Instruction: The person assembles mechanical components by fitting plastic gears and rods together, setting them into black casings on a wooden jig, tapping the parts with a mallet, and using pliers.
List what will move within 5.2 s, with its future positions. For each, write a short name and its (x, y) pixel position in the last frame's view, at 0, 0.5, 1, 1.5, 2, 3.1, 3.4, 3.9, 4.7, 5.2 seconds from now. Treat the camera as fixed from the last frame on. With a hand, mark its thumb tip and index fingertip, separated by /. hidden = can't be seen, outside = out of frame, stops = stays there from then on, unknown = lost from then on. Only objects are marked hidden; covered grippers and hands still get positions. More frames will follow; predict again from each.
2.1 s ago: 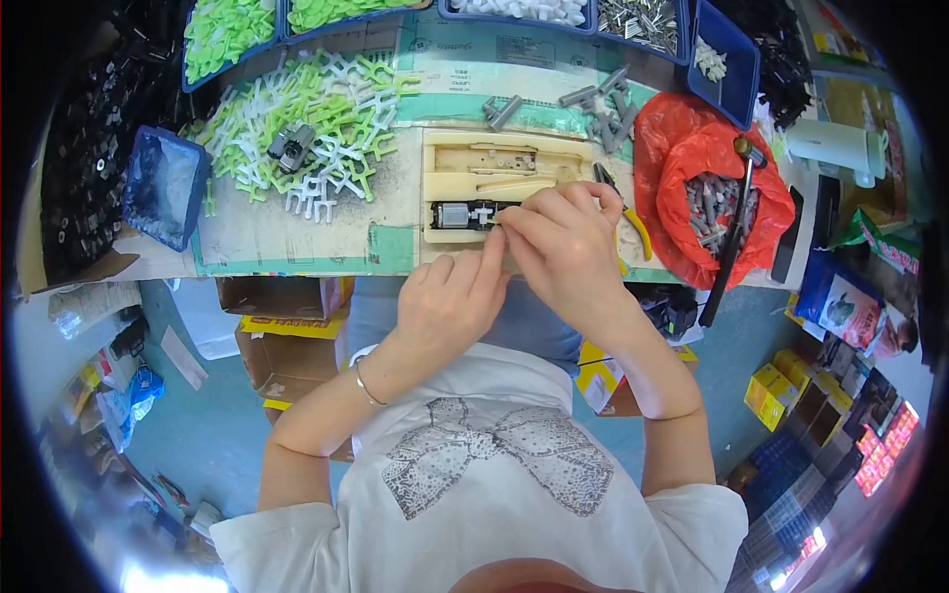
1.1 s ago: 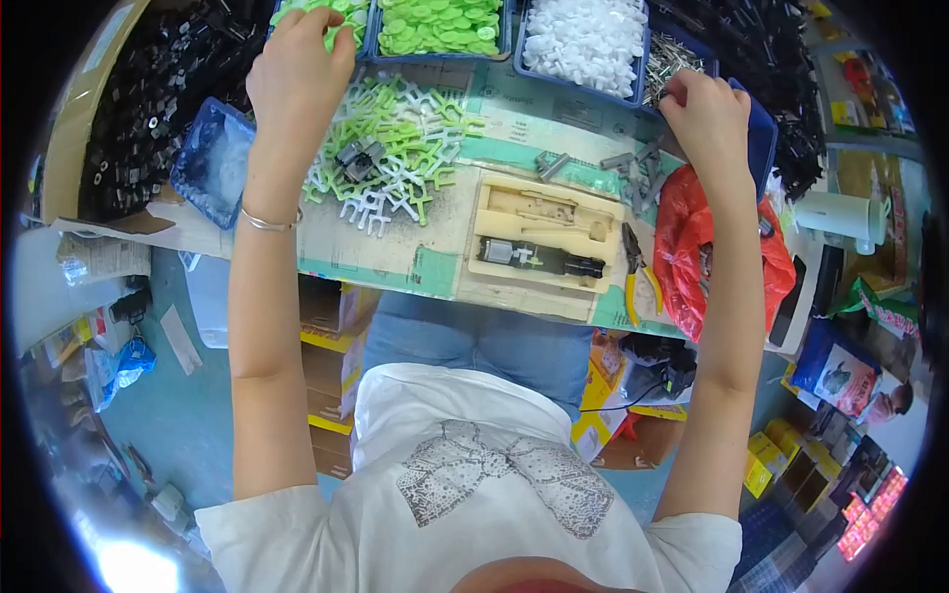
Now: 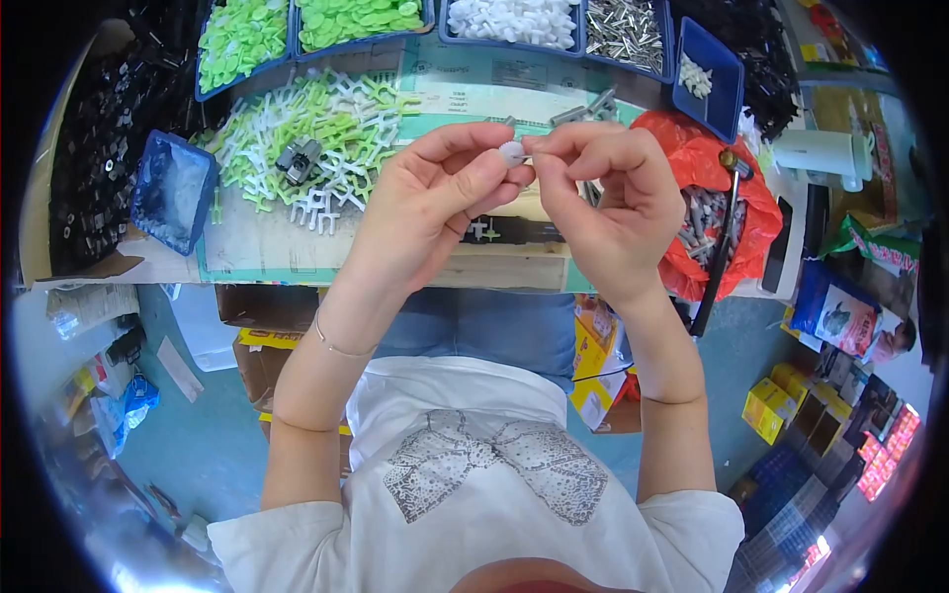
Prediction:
white plastic gear: (512, 153) (511, 190) (511, 224) (504, 229) (500, 228) (502, 229) (502, 229) (502, 229) (502, 229) hidden
small metal pin: (528, 156) (519, 201) (512, 235) hidden hidden hidden hidden hidden hidden hidden
gray plastic cylinder: hidden hidden hidden hidden hidden hidden (604, 113) (602, 117) (566, 127) (416, 173)
left hand: (486, 157)/(505, 131) (498, 209)/(491, 145) (512, 248)/(504, 166) (460, 265)/(477, 237) (467, 273)/(489, 239) (376, 206)/(370, 184) (364, 204)/(367, 173) (314, 214)/(314, 194) (169, 203)/(170, 196) (263, 220)/(252, 196)
right hand: (537, 166)/(564, 166) (522, 209)/(538, 213) (531, 235)/(536, 224) (527, 239)/(526, 232) (527, 239)/(524, 232) (615, 151)/(609, 130) (608, 122)/(599, 99) (606, 123)/(602, 104) (559, 139)/(565, 107) (435, 223)/(433, 163)

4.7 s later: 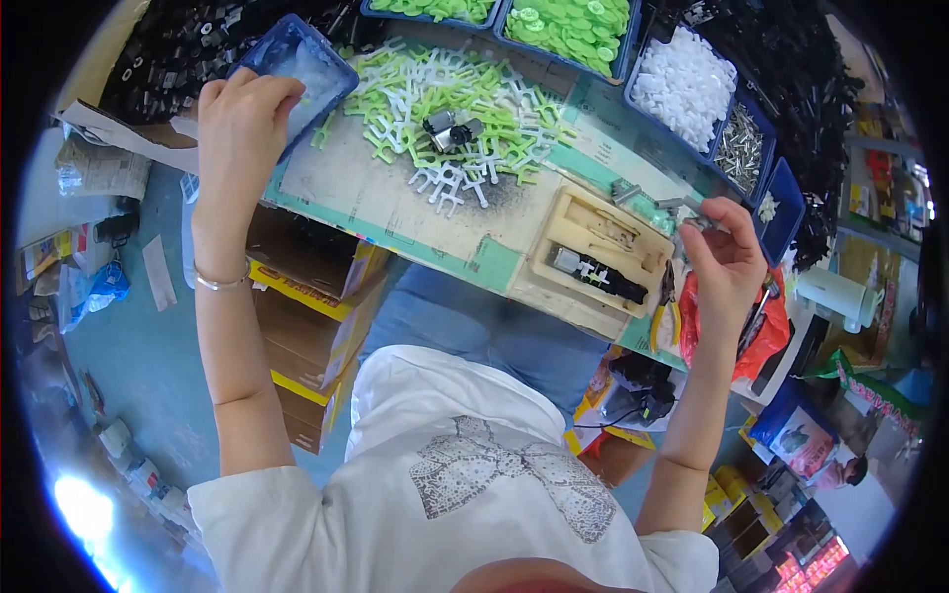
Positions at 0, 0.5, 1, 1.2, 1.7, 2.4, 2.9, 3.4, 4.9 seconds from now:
green forked plastic rod: hidden hidden (618, 248) (630, 250) (640, 283) (616, 278) (618, 282) (632, 286) (632, 286)
gray plastic cylinder: (697, 224) (641, 226) (663, 268) (669, 269) (665, 298) (642, 290) (643, 293) (651, 297) (651, 297)
left hand: (289, 97)/(294, 90) (459, 180)/(460, 150) (587, 237)/(593, 210) (607, 253)/(618, 225) (592, 288)/(616, 272) (578, 291)/(604, 276) (581, 288)/(608, 274) (559, 234)/(592, 205) (642, 211)/(670, 184)
right hand: (684, 228)/(699, 207) (619, 264)/(643, 220) (634, 299)/(655, 262) (635, 303)/(662, 259) (643, 323)/(662, 300) (631, 315)/(644, 295) (634, 312)/(643, 299) (665, 314)/(676, 300) (711, 234)/(695, 209)

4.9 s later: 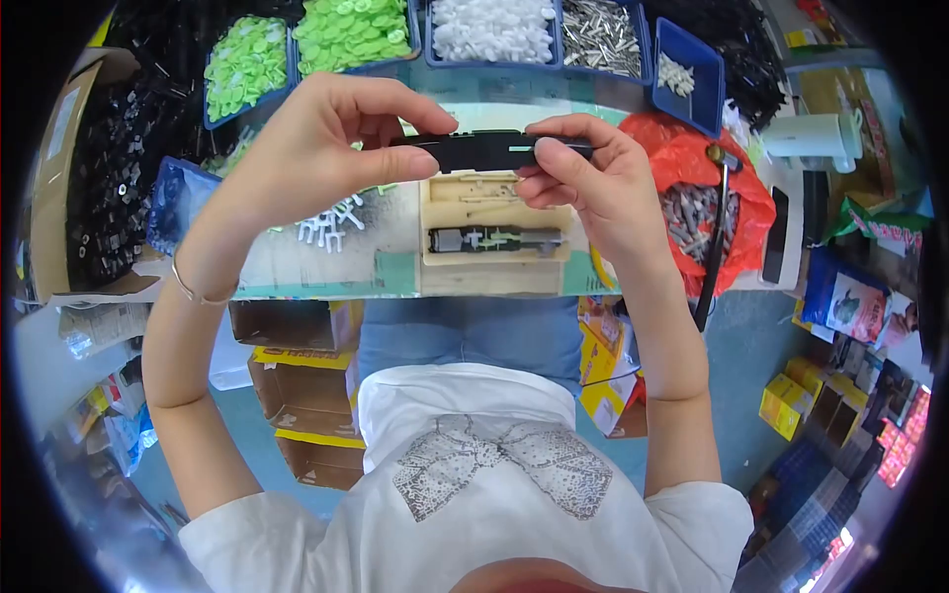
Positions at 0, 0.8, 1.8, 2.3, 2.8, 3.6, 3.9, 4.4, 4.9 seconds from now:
black casing cover: (486, 150) (500, 234) stops
mallet with black handle: (722, 157) (723, 157) (612, 225) (585, 221) (626, 223) (498, 210) (460, 250) (421, 217) (531, 151)
left hand: (423, 168)/(446, 122) (472, 256)/(485, 228) (481, 261)/(493, 228) (471, 263)/(492, 230) (474, 260)/(493, 232) (497, 311)/(502, 276) (501, 315)/(500, 296) (505, 316)/(504, 287) (497, 313)/(501, 291)
right hand: (547, 139)/(529, 123) (715, 183)/(731, 176) (595, 255)/(593, 223) (565, 254)/(563, 219) (610, 250)/(608, 223) (494, 251)/(485, 210) (482, 270)/(468, 233) (434, 247)/(437, 221) (547, 192)/(544, 150)

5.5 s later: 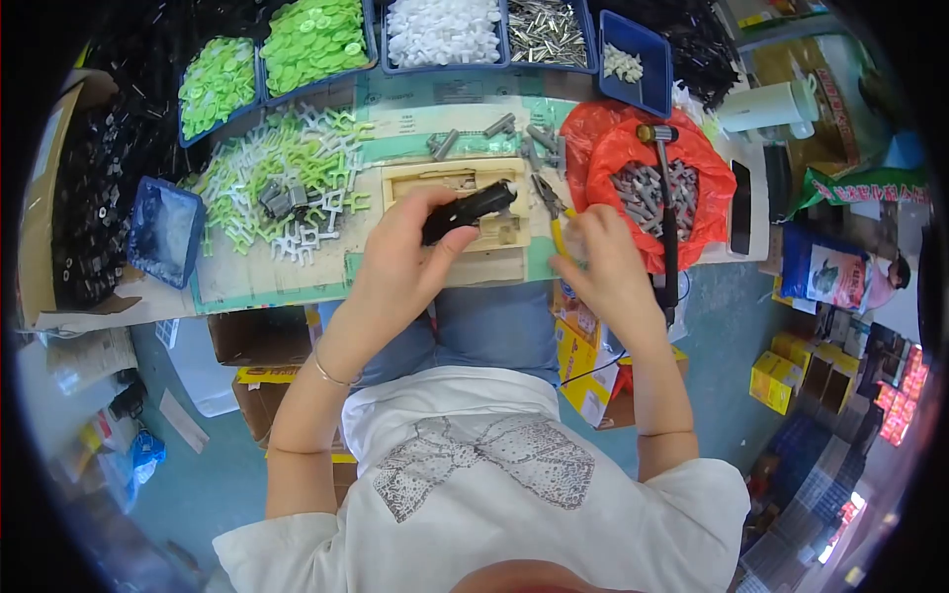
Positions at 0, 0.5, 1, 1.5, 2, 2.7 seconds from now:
black casing half with motor: (469, 216) (418, 219) (408, 236) (424, 291) (394, 233) (382, 248)
black casing cover: (463, 208) (421, 209) (414, 227) (431, 283) (412, 225) (401, 234)
yellow-handled pliers: (556, 209) (561, 238) (476, 246) (509, 280) (555, 220) (544, 228)
left hand: (470, 239)/(458, 192) (426, 220)/(445, 180) (426, 233)/(425, 201) (449, 298)/(461, 274) (359, 148)/(394, 157) (331, 158)/(358, 169)
right hand: (568, 252)/(583, 226) (552, 262)/(564, 264) (483, 300)/(503, 293) (513, 303)/(536, 295) (546, 256)/(560, 228) (431, 309)/(430, 278)

